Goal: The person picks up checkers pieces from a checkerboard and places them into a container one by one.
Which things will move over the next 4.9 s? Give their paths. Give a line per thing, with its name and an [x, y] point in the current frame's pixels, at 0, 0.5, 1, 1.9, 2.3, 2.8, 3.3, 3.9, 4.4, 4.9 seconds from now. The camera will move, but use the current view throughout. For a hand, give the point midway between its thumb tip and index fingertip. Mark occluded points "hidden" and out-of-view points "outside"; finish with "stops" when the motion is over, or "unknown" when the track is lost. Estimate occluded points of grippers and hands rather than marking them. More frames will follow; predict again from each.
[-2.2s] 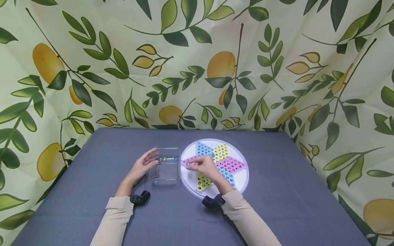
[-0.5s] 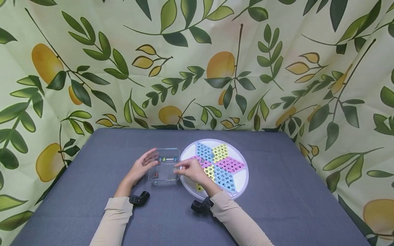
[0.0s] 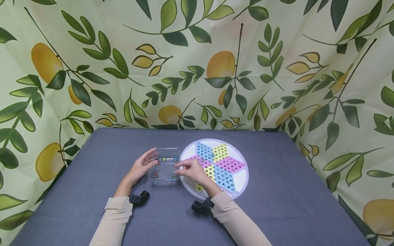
right hand: [175, 172] [179, 169] [191, 161] [200, 160] [203, 161] [203, 161] [203, 161] [203, 161] [200, 160] [197, 160]

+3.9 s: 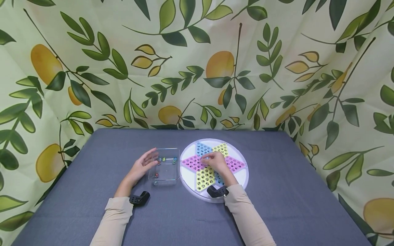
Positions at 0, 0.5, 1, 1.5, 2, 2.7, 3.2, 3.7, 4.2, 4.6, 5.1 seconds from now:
teal glass marble: [202, 161] [200, 159] [195, 159] [189, 160] [185, 161] [178, 164] [174, 167] [169, 181] stops
right hand: [202, 161] [200, 160] [196, 160] [190, 161] [187, 162] [179, 166] [175, 169] [176, 169] [182, 165] [190, 161] [201, 157]

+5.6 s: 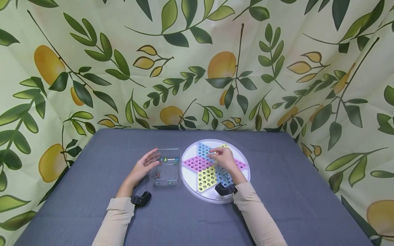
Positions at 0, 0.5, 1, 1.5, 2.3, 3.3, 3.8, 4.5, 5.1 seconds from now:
clear greenish glass marble: [217, 158] [217, 158] [215, 158] [216, 158] [216, 158] [210, 153] [203, 154] [182, 163] [175, 167]
right hand: [210, 155] [214, 154] [215, 156] [215, 157] [216, 156] [210, 153] [204, 156] [183, 165] [174, 170]

